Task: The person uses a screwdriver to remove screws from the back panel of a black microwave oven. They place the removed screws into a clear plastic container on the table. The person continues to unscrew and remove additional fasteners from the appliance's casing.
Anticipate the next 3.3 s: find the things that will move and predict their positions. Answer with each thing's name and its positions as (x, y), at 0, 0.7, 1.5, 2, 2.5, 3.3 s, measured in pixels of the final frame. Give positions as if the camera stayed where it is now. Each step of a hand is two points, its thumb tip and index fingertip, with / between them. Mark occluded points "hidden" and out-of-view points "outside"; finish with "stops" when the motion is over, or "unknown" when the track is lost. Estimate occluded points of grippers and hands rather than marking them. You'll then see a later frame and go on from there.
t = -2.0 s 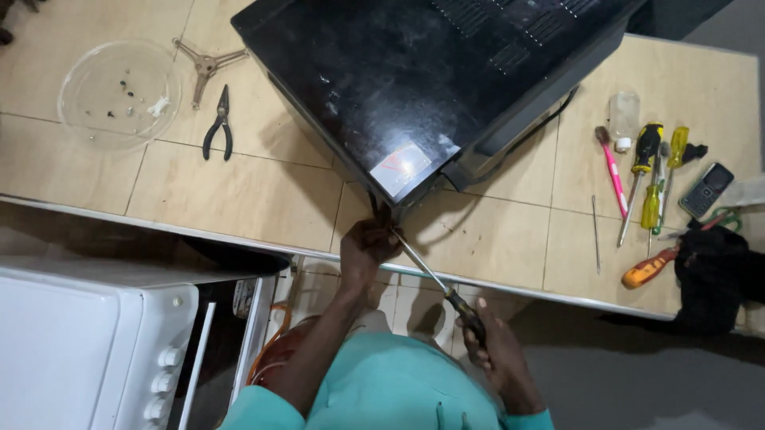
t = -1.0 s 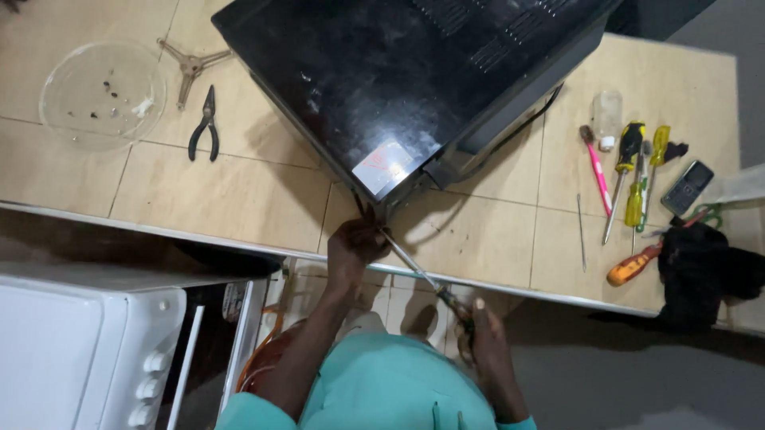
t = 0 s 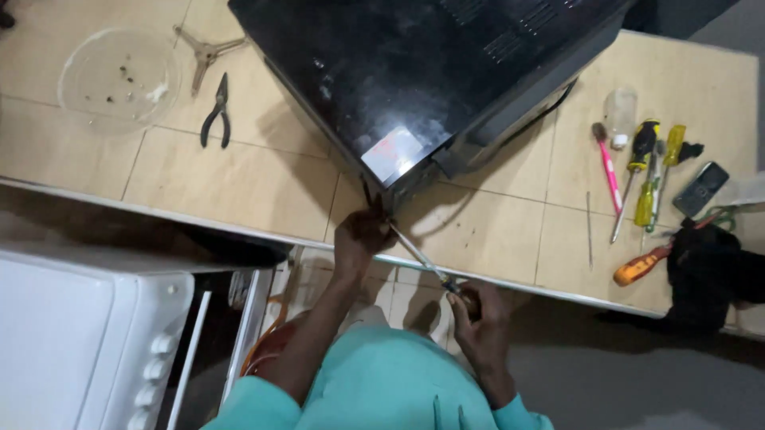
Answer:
left hand: (394, 234)/(379, 218) (389, 231)/(382, 216) (264, 73)/(289, 61) (298, 89)/(282, 75) (278, 85)/(293, 90) (265, 87)/(300, 101)
right hand: (452, 295)/(458, 290) (454, 284)/(437, 301) (436, 307)/(440, 287) (448, 304)/(455, 287) (452, 292)/(434, 304) (441, 302)/(437, 298)

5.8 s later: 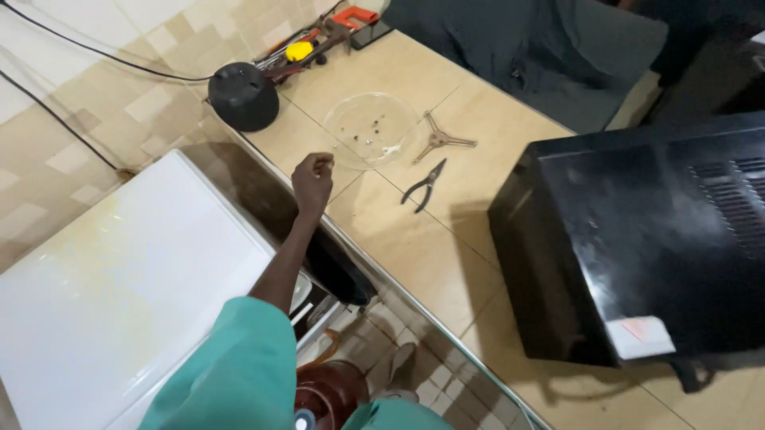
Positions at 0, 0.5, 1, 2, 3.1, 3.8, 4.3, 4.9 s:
long screwdriver with black and yellow handle: hidden hidden (516, 401) outside outside outside outside outside
small silver screw: hidden hidden (425, 222) (615, 428) (635, 423) (606, 374) (609, 362) (600, 356)
left hand: (329, 164)/(332, 156) (365, 144)/(367, 140) (420, 216)/(427, 221) (618, 427)/(610, 420) (637, 422)/(631, 418) (637, 421)/(632, 402) (626, 384)/(635, 352) (615, 372)/(625, 346)

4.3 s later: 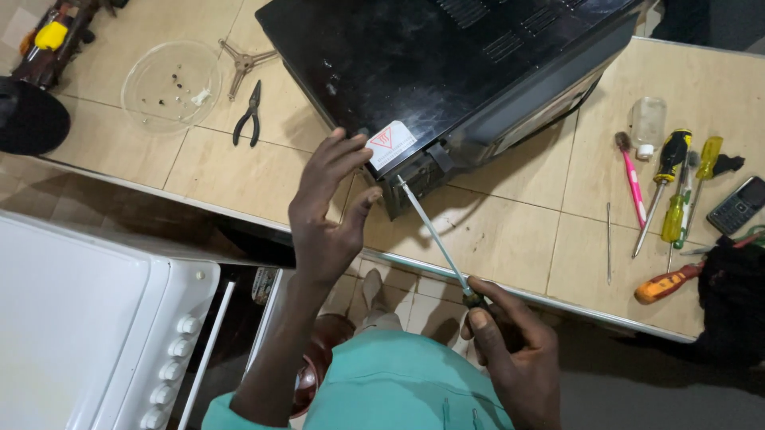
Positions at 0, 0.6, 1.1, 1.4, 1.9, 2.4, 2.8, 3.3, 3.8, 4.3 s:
long screwdriver with black and yellow handle: (460, 281) (458, 276) (464, 281) (470, 299) (480, 279) (472, 291) (479, 282) (469, 291) (469, 292) (473, 286)
right hand: (476, 312)/(470, 281) (463, 321)/(484, 280) (479, 314)/(495, 295) (496, 309)/(464, 352) (498, 329)/(517, 297) (486, 356)/(502, 316) (527, 304)/(488, 347) (519, 324)/(495, 337) (520, 313)/(475, 363) (519, 325)/(501, 326)

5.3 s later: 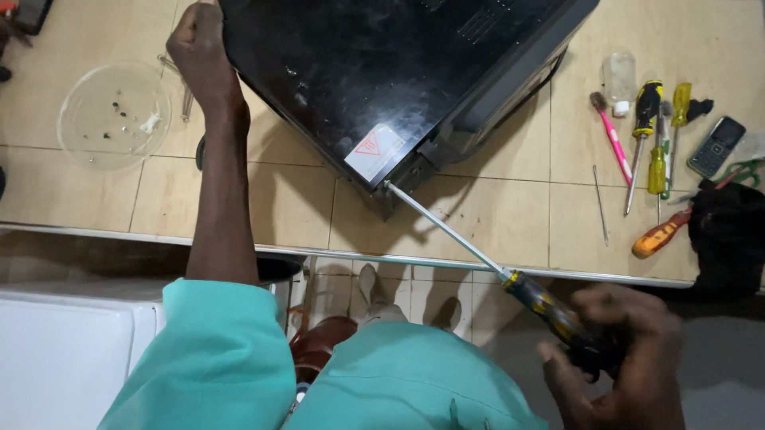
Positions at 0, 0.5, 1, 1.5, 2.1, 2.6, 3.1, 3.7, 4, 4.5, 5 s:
long screwdriver with black and yellow handle: (496, 270) (489, 280) (496, 267) (508, 266) (496, 273) (493, 273) (491, 281) (499, 281) (495, 277) (499, 279) (505, 284)
small silver screw: (387, 184) (386, 184) (385, 182) (387, 185) (386, 184) (387, 185) (390, 183) (390, 185) (396, 185) stops
left hand: (210, 10)/(202, 48) (207, 6)/(199, 48) outside/(199, 46) (208, 10)/(196, 49) outside/(202, 49) outside/(200, 51) (214, 2)/(199, 51) (217, 12)/(202, 47) stops
right hand: (541, 349)/(590, 305) (572, 336)/(583, 326) (601, 326)/(574, 313) (566, 342)/(607, 277) (610, 317)/(562, 320) (564, 335)/(562, 287) (540, 348)/(580, 295) (572, 328)/(559, 310) (541, 326)/(540, 290) (527, 344)/(534, 289) (524, 340)/(539, 290)

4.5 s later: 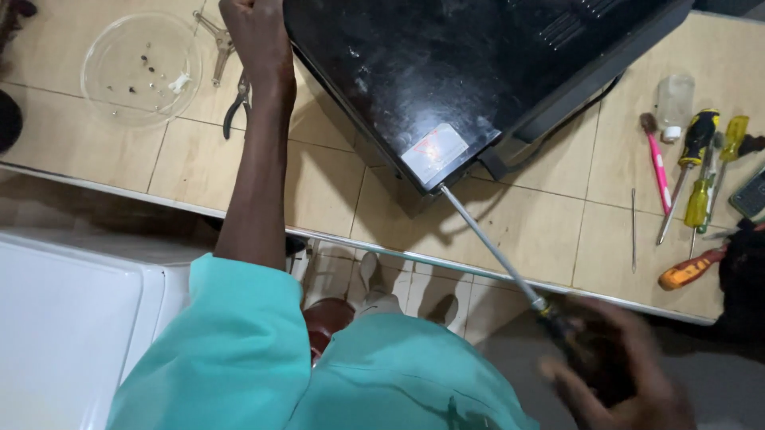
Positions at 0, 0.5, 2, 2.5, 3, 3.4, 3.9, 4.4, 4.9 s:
long screwdriver with black and yellow handle: (532, 297) (540, 305) (533, 305) (537, 306) (535, 305) (525, 304) (518, 305) (543, 306) (517, 304)
left hand: outside/(249, 19) outside/(252, 18) outside/(248, 19) outside/(246, 19) outside/(248, 20) outside/(248, 9) outside/(253, 9) outside outside/(258, 6)
right hand: (555, 369)/(567, 312) (554, 365)/(576, 316) (581, 327)/(559, 368) (599, 332)/(574, 349) (557, 340)/(570, 323) (540, 354)/(556, 311) (560, 329)/(527, 311) (568, 355)/(565, 313) (546, 361)/(536, 301)

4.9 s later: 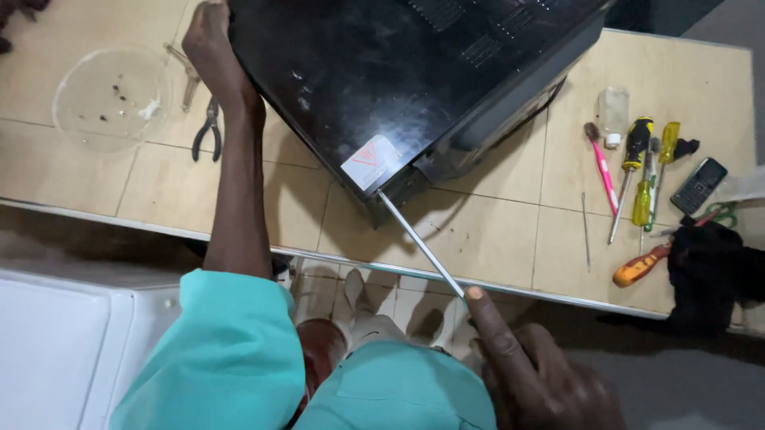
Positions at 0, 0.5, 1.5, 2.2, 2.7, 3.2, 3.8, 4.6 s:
long screwdriver with black and yellow handle: (464, 296) (491, 287) (494, 293) (489, 296) (484, 293) (467, 280) (478, 293) (549, 244)
small silver screw: (379, 192) (385, 192) (394, 197) (387, 201) (386, 196) (383, 192) (380, 193) hidden
left hand: (219, 1)/(217, 34) outside/(221, 36) (224, 1)/(218, 35) (228, 24)/(211, 59) outside/(211, 45) (223, 1)/(209, 28) (225, 6)/(211, 40) outside
right hand: (493, 350)/(478, 292) (525, 317)/(488, 276) (530, 332)/(524, 292) (516, 329)/(501, 290) (516, 315)/(487, 295) (491, 322)/(475, 276) (509, 299)/(466, 280) (538, 259)/(543, 252)

